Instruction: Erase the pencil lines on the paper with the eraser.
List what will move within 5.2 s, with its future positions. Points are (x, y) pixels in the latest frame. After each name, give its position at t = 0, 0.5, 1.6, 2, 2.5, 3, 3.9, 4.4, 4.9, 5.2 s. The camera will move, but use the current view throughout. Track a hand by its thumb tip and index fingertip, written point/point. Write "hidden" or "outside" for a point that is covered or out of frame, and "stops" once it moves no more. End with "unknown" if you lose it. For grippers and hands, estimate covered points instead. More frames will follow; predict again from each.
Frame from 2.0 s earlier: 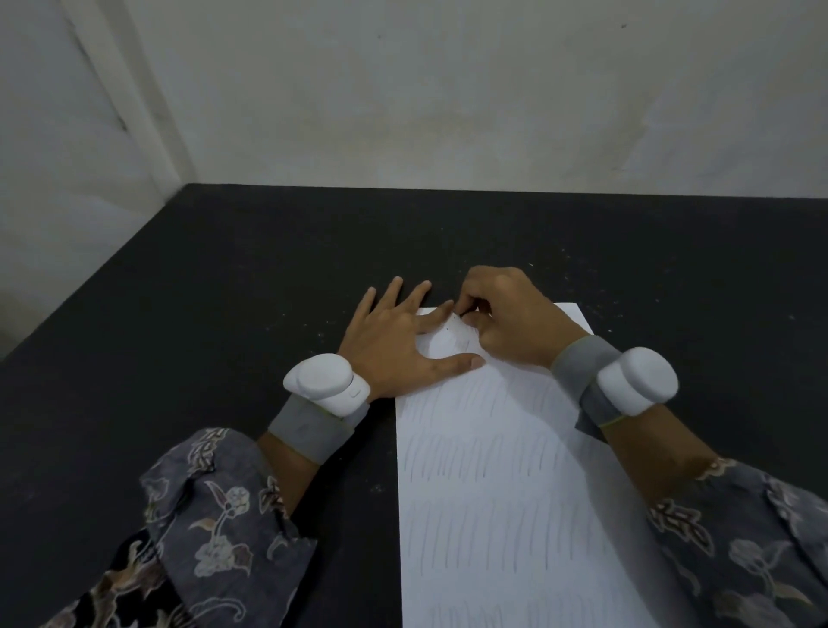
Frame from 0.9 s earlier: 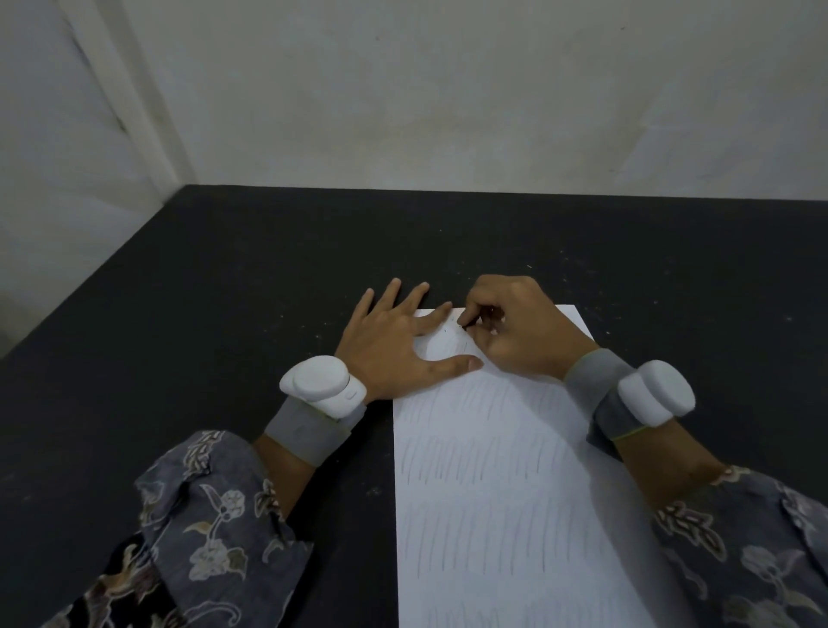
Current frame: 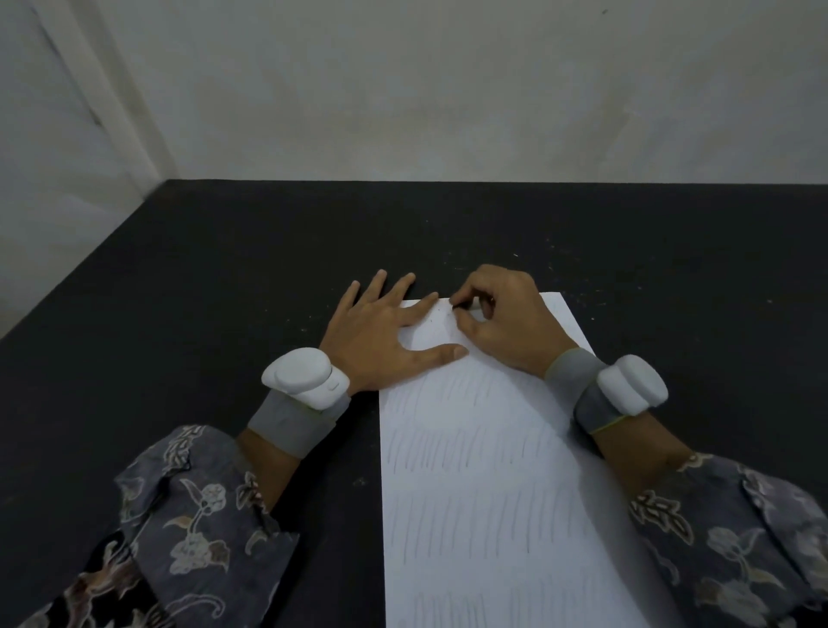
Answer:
small dark eraser: (457, 307) (450, 320) (455, 318) (475, 301) (459, 302) (453, 308) (457, 303) (446, 316) (462, 300) (460, 303)
right hand: (458, 311)/(453, 308) (456, 322)/(448, 317) (459, 320)/(453, 314) (471, 304)/(468, 297) (458, 305)/(451, 296) (452, 310)/(443, 301) (457, 305)/(448, 295) (450, 318)/(439, 307) (464, 302)/(453, 294) (460, 306)/(452, 298)

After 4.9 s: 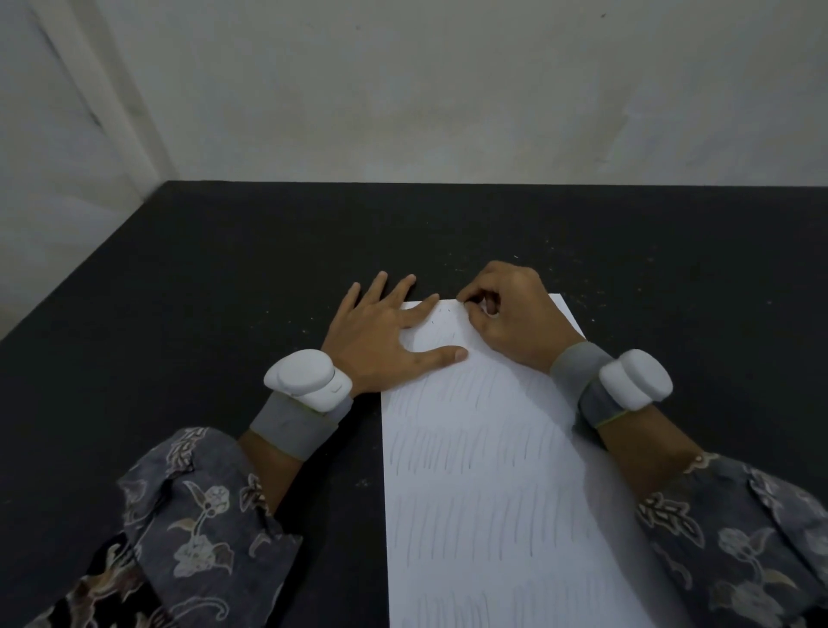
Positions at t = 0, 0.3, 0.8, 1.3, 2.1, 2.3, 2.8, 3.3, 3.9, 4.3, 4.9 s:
small dark eraser: (464, 302) (462, 305) (456, 317) (463, 307) (463, 306) (462, 318) (459, 307) (452, 314) (476, 278) (484, 272) (467, 282)
left hand: (465, 351)/(440, 289) (465, 352)/(438, 290) (468, 354)/(440, 289) (462, 351)/(439, 289) (462, 353)/(439, 290) (464, 353)/(440, 291) (463, 353)/(440, 289) (465, 352)/(442, 290) (465, 351)/(441, 290) (473, 353)/(480, 307) (468, 354)/(459, 298)
right hand: (466, 304)/(455, 295) (462, 307)/(454, 300) (464, 316)/(454, 312) (464, 309)/(455, 304) (463, 306)/(454, 302) (465, 315)/(454, 311) (460, 308)/(451, 303) (455, 316)/(445, 315) (479, 281)/(470, 274) (489, 275)/(480, 268) (472, 283)/(461, 279)

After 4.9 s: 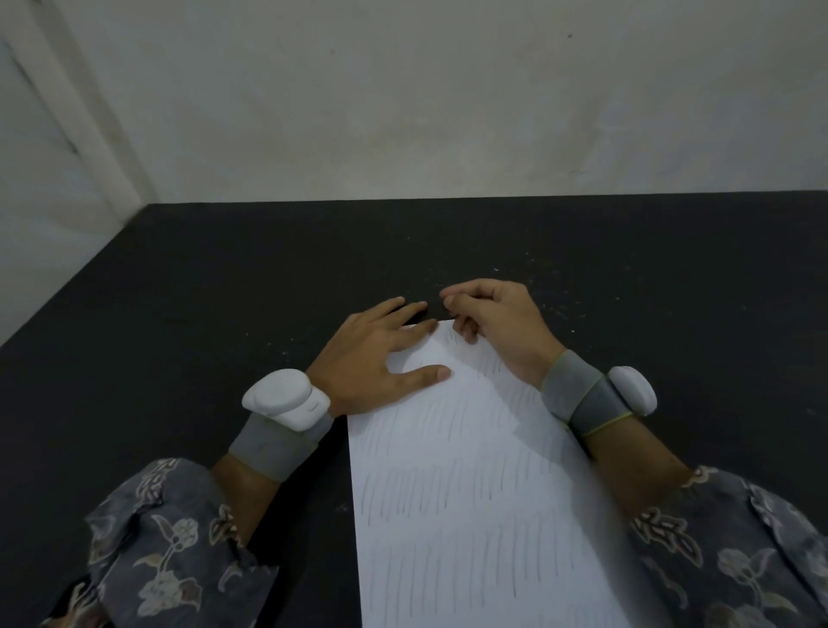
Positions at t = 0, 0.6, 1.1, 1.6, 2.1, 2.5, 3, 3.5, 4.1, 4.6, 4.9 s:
small dark eraser: (445, 298) (452, 307) (437, 311) (438, 309) (430, 315) (446, 312) (436, 313) (445, 312) stops
left hand: (447, 370)/(440, 313) (433, 362)/(419, 310) (439, 372)/(422, 306) (447, 372)/(425, 304) (443, 370)/(429, 303) (442, 370)/(429, 302) (451, 371)/(429, 303) (444, 368)/(430, 300) stops
right hand: (451, 299)/(439, 295) (451, 312)/(449, 304) (441, 310)/(432, 297) (445, 308)/(432, 301) (437, 313)/(423, 311) (451, 308)/(439, 305) (444, 310)/(430, 310) (450, 307)/(439, 305) (447, 308)/(434, 305) (449, 307)/(434, 307) (454, 306)/(438, 305)

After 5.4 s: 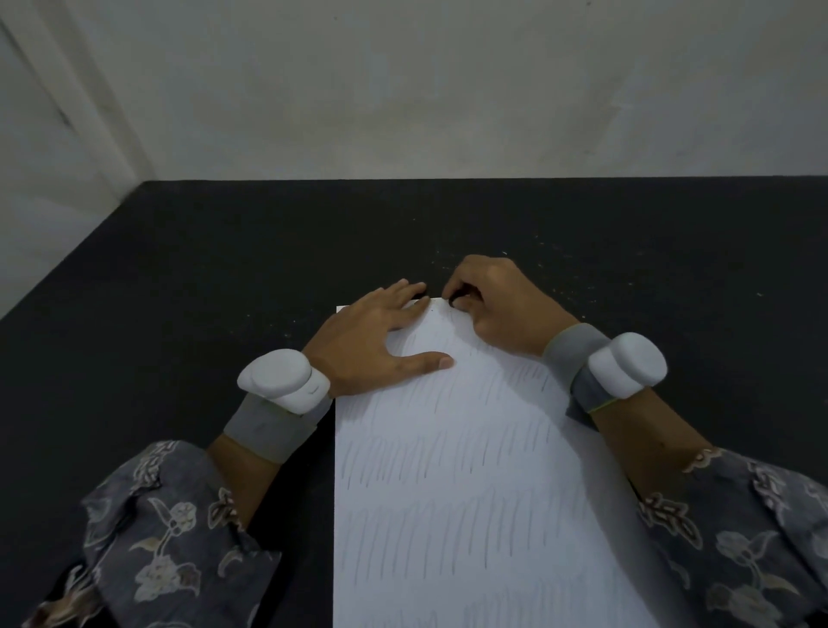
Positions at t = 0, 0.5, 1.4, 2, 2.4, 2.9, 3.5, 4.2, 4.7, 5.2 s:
small dark eraser: (452, 300) (451, 301) (461, 301) (440, 305) (442, 305) (464, 298) (470, 301) (468, 300) (451, 304) (449, 308)
right hand: (458, 296)/(442, 295) (458, 296)/(442, 297) (466, 295)/(452, 296) (446, 302)/(431, 303) (449, 300)/(435, 302) (468, 293)/(455, 294) (475, 297)/(460, 296) (474, 296)/(459, 298) (457, 300)/(442, 301) (456, 303)/(440, 303)

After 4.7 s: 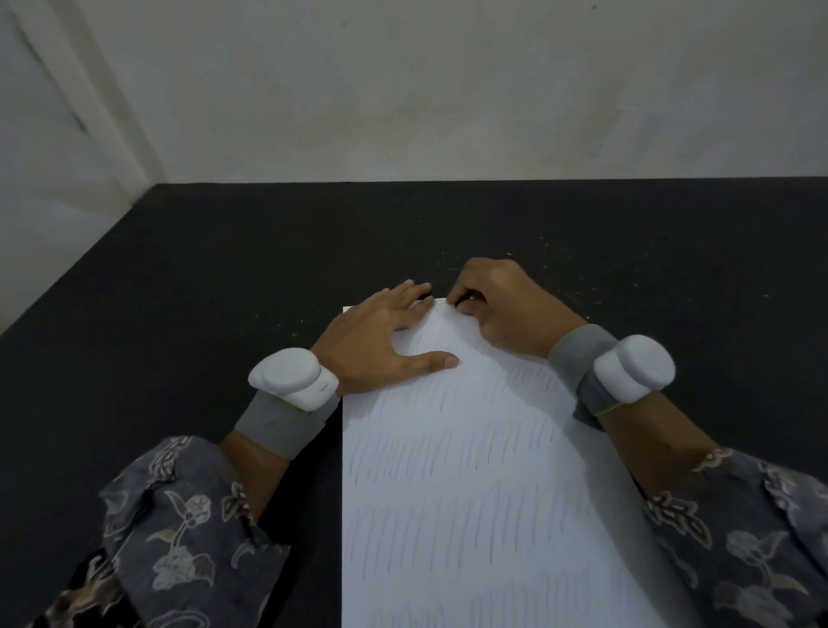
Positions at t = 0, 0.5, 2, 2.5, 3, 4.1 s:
small dark eraser: (455, 304) (454, 308) (461, 309) (441, 316) (452, 306) (444, 303)
right hand: (462, 300)/(447, 301) (461, 303)/(445, 303) (469, 304)/(451, 305) (448, 313)/(432, 314) (458, 302)/(441, 300) (448, 300)/(435, 295)

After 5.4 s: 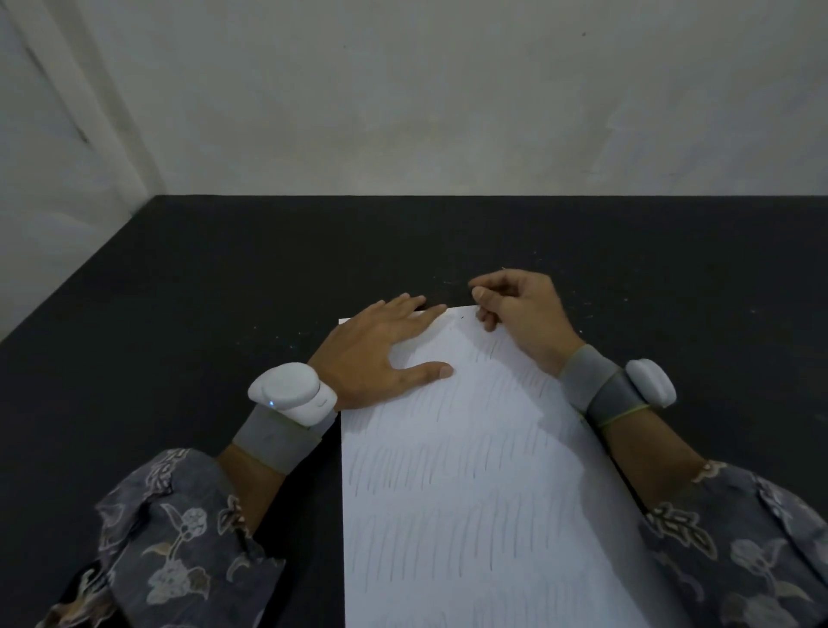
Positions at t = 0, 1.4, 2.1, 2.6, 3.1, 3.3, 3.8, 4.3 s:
small dark eraser: (474, 287) (445, 317) (448, 312) (444, 329) (450, 310) (456, 324) (454, 308) (456, 319)
right hand: (480, 292)/(470, 285) (449, 314)/(438, 313) (453, 308)/(440, 306) (450, 324)/(435, 322) (454, 305)/(443, 304) (459, 319)/(446, 314) (457, 304)/(448, 302) (460, 314)/(448, 311)

